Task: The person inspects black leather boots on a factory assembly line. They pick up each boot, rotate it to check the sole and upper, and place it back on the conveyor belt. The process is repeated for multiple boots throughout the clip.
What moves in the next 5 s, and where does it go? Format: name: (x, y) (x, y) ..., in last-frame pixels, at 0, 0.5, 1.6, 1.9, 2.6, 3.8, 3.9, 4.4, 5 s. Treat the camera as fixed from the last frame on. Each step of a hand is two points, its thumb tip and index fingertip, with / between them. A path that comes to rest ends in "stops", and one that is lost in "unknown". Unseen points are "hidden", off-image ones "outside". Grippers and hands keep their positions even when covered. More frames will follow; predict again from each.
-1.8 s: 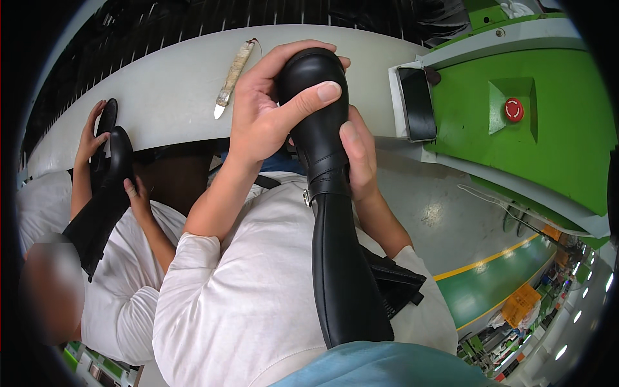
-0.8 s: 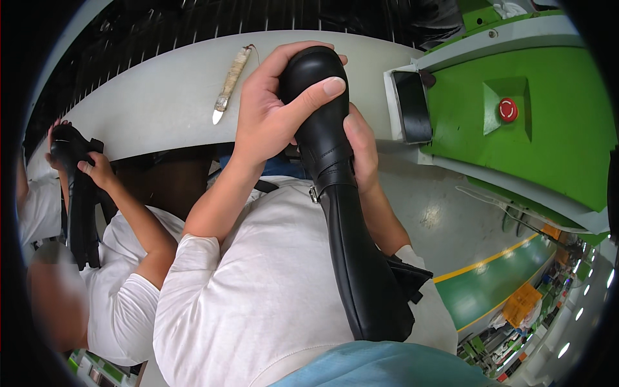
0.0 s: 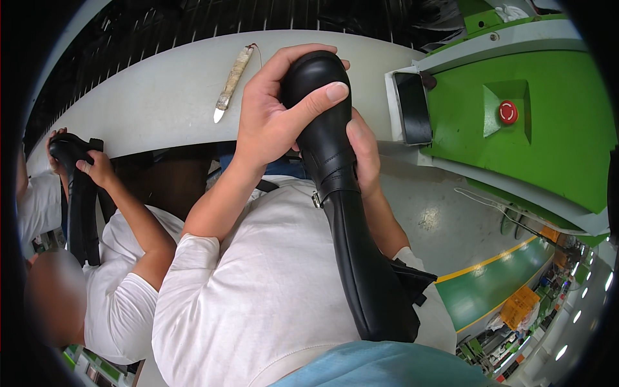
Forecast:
black leather buckled boot with sole: (343, 198) (343, 198) (383, 187) (387, 192) (347, 207) (361, 195) (362, 196) (356, 192) (360, 186)
left hand: (339, 89)/(333, 52) (337, 86)/(331, 50) (330, 117)/(329, 81) (317, 118)/(322, 88) (329, 115)/(316, 67) (300, 178)/(295, 103) (302, 179)/(297, 103) (300, 175)/(297, 108) (292, 121)/(307, 113)
right hand: (350, 121)/(320, 111) (349, 120)/(320, 112) (381, 113)/(321, 119) (380, 116)/(322, 122) (353, 135)/(324, 117) (369, 150)/(373, 135) (370, 150)/(373, 136) (365, 147)/(363, 131) (371, 150)/(361, 130)

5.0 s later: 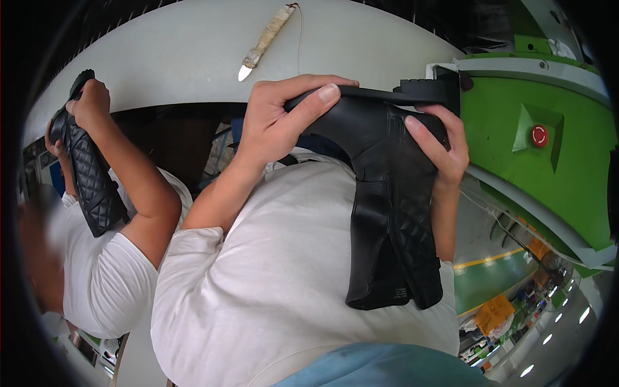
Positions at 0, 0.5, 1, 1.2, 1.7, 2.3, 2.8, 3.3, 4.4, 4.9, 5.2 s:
black leather buckled boot with sole: (392, 179) (397, 190) (437, 132) (381, 68) (355, 68) (356, 65) (355, 57) (359, 58) (357, 52) (398, 54) (375, 82)
left hand: (330, 94)/(345, 88) (341, 159)/(352, 97) (319, 170)/(333, 82) (319, 158)/(326, 98) (314, 146)/(311, 105) (325, 147)/(325, 104) (323, 136)/(319, 95) (319, 134)/(321, 92) (333, 119)/(331, 89) (338, 132)/(340, 106) (374, 104)/(433, 32)
right hand: (404, 141)/(403, 119) (411, 147)/(405, 119) (416, 118)/(409, 100) (418, 89)/(405, 106) (341, 154)/(348, 123) (339, 138)/(344, 129) (334, 127)/(341, 115) (340, 132)/(349, 113) (356, 100)/(374, 56) (403, 68)/(437, 26) (373, 94)/(382, 40)

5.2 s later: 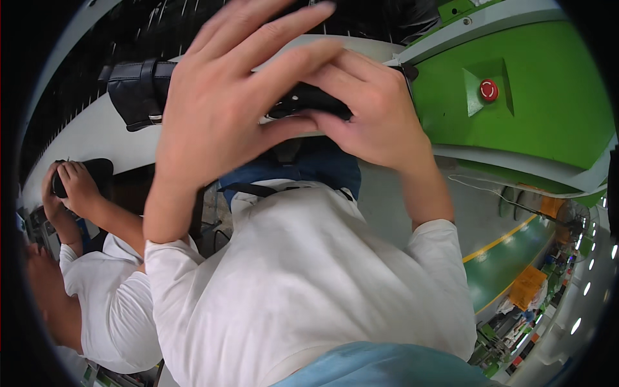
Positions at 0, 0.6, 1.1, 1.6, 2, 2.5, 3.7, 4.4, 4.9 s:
black leather buckled boot with sole: (305, 100) (296, 60) (301, 56) (316, 48) (322, 49) (275, 80) (282, 92) (286, 79) (317, 105)
left hand: (307, 117)/(324, 44) (284, 76)/(269, 34) (295, 67)/(276, 30) (318, 62)/(299, 27) (328, 61)/(313, 21) (271, 22)/(268, 33) (300, 136)/(290, 84) (298, 128)/(258, 66) (292, 167)/(306, 120)
right hand: (310, 109)/(296, 66) (352, 33)/(323, 29) (356, 31)/(320, 27) (364, 34)/(337, 24) (359, 36)/(346, 27) (274, 131)/(295, 62) (307, 127)/(316, 120) (311, 111)/(321, 73) (346, 157)/(355, 114)

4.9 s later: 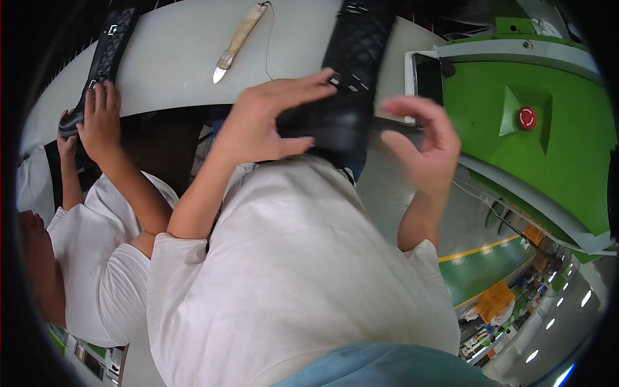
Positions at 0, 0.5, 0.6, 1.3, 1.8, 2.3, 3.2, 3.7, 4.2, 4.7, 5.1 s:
black leather buckled boot with sole: (348, 77) (366, 73) (361, 73) (356, 60) (355, 57) (356, 52) (353, 40) (353, 37) (351, 35) (384, 68) (407, 65)
left hand: (304, 139)/(332, 90) (331, 132)/(337, 99) (330, 130)/(333, 94) (336, 117)/(346, 78) (330, 117)/(341, 72) (332, 120)/(338, 76) (323, 111)/(327, 78) (320, 110)/(329, 75) (292, 51)/(298, 59) (211, 26)/(269, 46) (211, 13)/outside
right hand: (369, 142)/(390, 99) (349, 146)/(372, 103) (349, 141)/(369, 102) (362, 119)/(376, 98) (340, 118)/(346, 99) (346, 111)/(345, 103) (327, 101)/(340, 80) (344, 107)/(346, 69) (357, 57)/(371, 36) (356, 124)/(368, 92) (381, 105)/(398, 57)

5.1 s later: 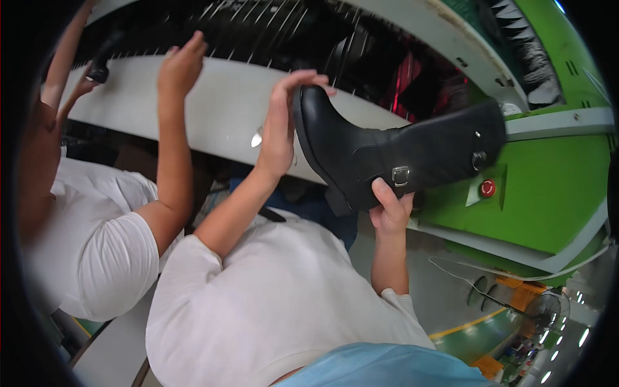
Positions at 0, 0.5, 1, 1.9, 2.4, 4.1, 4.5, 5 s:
black leather buckled boot with sole: (397, 155) (488, 3) hidden hidden hidden hidden hidden hidden
black rubber sole: hidden hidden outside (280, 75) (315, 130) (364, 116) stops
black leather boot upper: hidden hidden hidden hidden (364, 66) (424, 139) (414, 126) (392, 124)
left hand: (283, 92)/(319, 82) (332, 150)/(329, 148) (333, 152)/(330, 151) (316, 126)/(261, 82) (307, 129)/(295, 98) (401, 184)/(432, 112) (406, 176)/(420, 144) (401, 163)/(400, 155)
right hand: (376, 183)/(392, 149) outside outside (281, 141)/(297, 138) (361, 33)/(377, 16) (464, 140)/(425, 136) (442, 128)/(419, 138) (385, 145)/(379, 149)

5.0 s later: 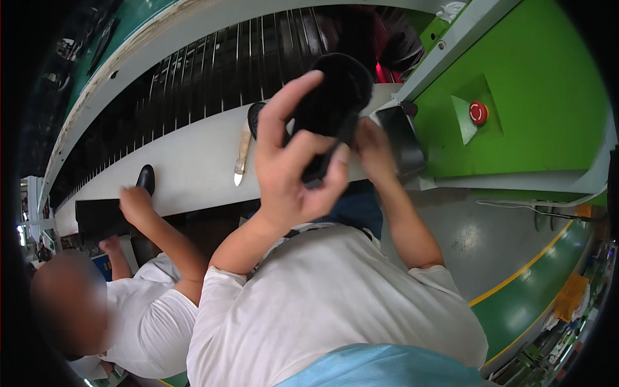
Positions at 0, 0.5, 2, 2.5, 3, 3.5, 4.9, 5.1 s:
black rubber sole: (256, 118) (256, 118) (281, 136) (283, 133) (259, 122) (264, 125) stops
black leather boot upper: (331, 106) (337, 155) (354, 184) (389, 188) (331, 223) (329, 224) (323, 227) (320, 230)
left hand: (337, 149)/(329, 143) (363, 235)/(344, 190) (263, 99)/(261, 90) (261, 96)/(273, 88) (209, 131)/(277, 102) (214, 134)/(282, 107) (289, 145)/(280, 117) (289, 149)/(280, 121)
right hand: (351, 124)/(348, 130) (338, 100)/(329, 99) (350, 120)/(336, 105) (378, 117)/(330, 131) (323, 160)/(300, 155) (319, 160)/(298, 155) (312, 167)/(295, 163) (308, 172)/(293, 165)

